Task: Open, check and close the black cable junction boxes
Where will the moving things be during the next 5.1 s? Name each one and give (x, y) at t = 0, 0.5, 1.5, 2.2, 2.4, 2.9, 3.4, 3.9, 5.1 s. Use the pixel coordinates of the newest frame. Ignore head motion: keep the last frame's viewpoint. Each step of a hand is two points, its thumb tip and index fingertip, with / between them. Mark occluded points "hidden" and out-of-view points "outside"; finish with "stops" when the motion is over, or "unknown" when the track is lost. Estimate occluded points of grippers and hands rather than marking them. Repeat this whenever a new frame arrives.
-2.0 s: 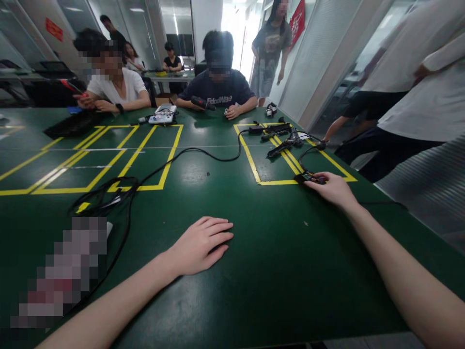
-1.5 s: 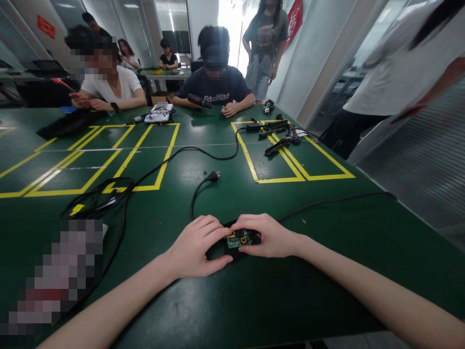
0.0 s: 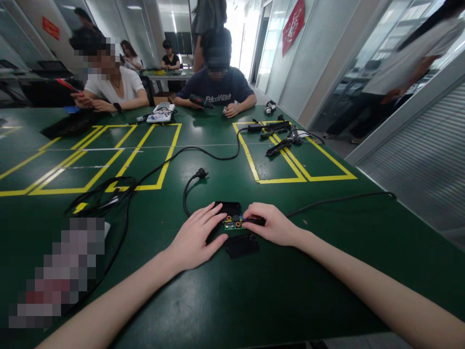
left hand: (224, 236)/(228, 216) (216, 224)/(225, 213) (214, 219)/(216, 219) (216, 229)/(220, 228) (215, 232)/(219, 233) (216, 235)/(220, 237) (217, 231)/(222, 231) (217, 228)/(222, 228) (222, 231)/(225, 210)
right hand: (242, 223)/(245, 224) (240, 233)/(233, 210) (234, 226)/(233, 211) (253, 224)/(253, 223) (252, 228)/(253, 230) (252, 230)/(253, 233) (251, 240)/(250, 229) (246, 236)/(250, 229) (239, 215)/(232, 210)

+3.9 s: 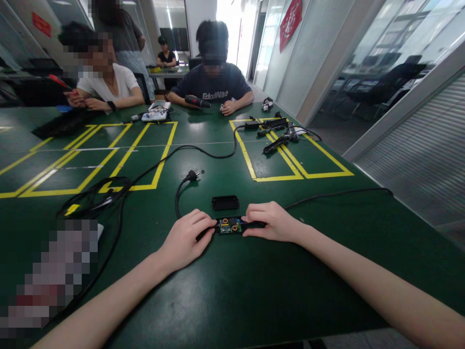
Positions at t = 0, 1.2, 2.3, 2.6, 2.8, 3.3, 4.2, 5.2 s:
black plastic junction box lid: (225, 203) (225, 204) (228, 208) (228, 205) (229, 205) (229, 209) (228, 218) (231, 227)
left hand: (213, 228)/(218, 228) (218, 230)/(221, 209) (214, 228)/(215, 202) (213, 228)/(215, 201) (213, 228)/(216, 202) (213, 227)/(215, 206) (214, 229)/(220, 219) (222, 234)/(223, 225)
right hand: (242, 235)/(246, 227) (235, 214)/(229, 209) (238, 210)/(232, 203) (237, 209)/(234, 203) (238, 209)/(234, 204) (237, 213)/(234, 208) (238, 224)/(234, 217) (234, 235)/(226, 224)

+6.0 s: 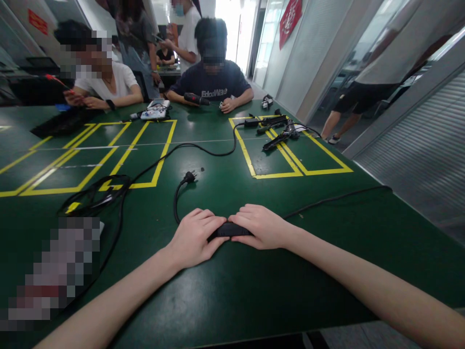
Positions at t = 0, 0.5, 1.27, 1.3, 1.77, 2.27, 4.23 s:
black cable junction box with circuit board: (231, 230) (230, 233) (234, 237) (234, 237) (282, 157) (307, 164) (324, 168)
black plastic junction box lid: (231, 228) (230, 231) (234, 235) (234, 235) (282, 155) (307, 162) hidden
right hand: (229, 241)/(229, 228) (229, 244)/(235, 233) (232, 253)/(236, 233) (232, 253)/(236, 233) (287, 159)/(301, 165) (304, 168)/(319, 170) (321, 167)/(342, 153)

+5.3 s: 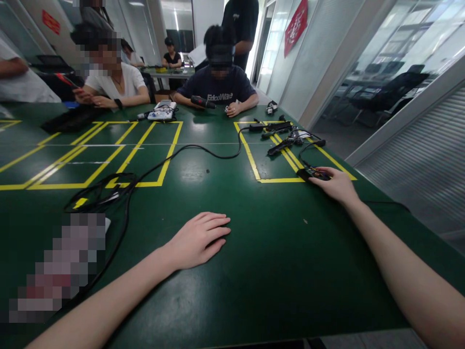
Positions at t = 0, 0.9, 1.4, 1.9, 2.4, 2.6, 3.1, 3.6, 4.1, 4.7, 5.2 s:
black cable junction box with circuit board: hidden (237, 226) (238, 231) (238, 225) (238, 217) (235, 218) (234, 220) (233, 220) (231, 215) (234, 215) (235, 226)
black plastic junction box lid: hidden (227, 211) (230, 207) (229, 203) stops
left hand: (224, 240)/(231, 234) (226, 243)/(231, 216) (229, 247)/(229, 208) (225, 245)/(230, 208) (220, 227)/(223, 211) (222, 227)/(224, 211) (222, 228)/(224, 212) (216, 221)/(221, 218) (215, 218)/(220, 216) (214, 217)/(218, 216) (215, 227)/(219, 230)

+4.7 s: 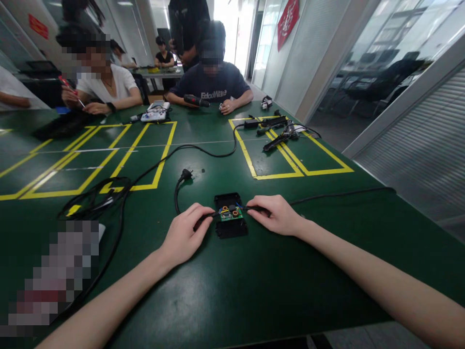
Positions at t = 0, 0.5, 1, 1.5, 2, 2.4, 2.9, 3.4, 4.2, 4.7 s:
black cable junction box with circuit board: (230, 214) (232, 226) (232, 228) (232, 227) (231, 224) (230, 220) (229, 219) (229, 216) (230, 220) (230, 220)
left hand: (210, 217)/(215, 216) (211, 228)/(215, 230) (211, 230)/(215, 232) (211, 231)/(216, 230) (212, 227)/(217, 226) (211, 222)/(217, 220) (211, 220)/(218, 217) (211, 220)/(217, 215) (215, 228)/(222, 211) (213, 226)/(218, 209)
right hand: (248, 212)/(246, 212) (250, 222)/(242, 220) (249, 224)/(232, 220) (249, 225)/(234, 221) (245, 229)/(234, 214) (246, 223)/(240, 217) (243, 224)/(240, 218) (244, 219)/(240, 214) (240, 206)/(235, 208) (241, 207)/(237, 195)

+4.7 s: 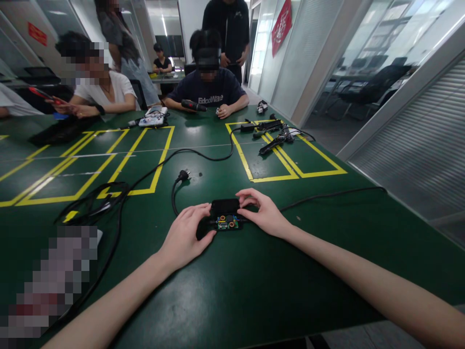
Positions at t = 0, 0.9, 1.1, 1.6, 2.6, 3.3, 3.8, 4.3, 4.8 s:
black cable junction box with circuit board: (227, 223) (227, 223) (227, 223) (227, 224) (227, 223) (227, 229) (229, 233) stops
black plastic junction box lid: (225, 207) (226, 208) (226, 209) (226, 217) (227, 219) (227, 226) (229, 230) stops
left hand: (211, 229)/(216, 213) (210, 229)/(215, 209) (210, 230)/(214, 202) (211, 229)/(218, 217) (216, 230)/(217, 225) (215, 233)/(221, 222) (222, 238)/(222, 230) (230, 243)/(224, 230) (228, 241)/(224, 229)
right hand: (238, 210)/(234, 198) (238, 206)/(232, 202) (239, 206)/(232, 206) (240, 221)/(234, 217) (238, 230)/(224, 216) (237, 230)/(224, 221) (234, 238)/(226, 226) (231, 242)/(227, 229) (230, 244)/(228, 229)

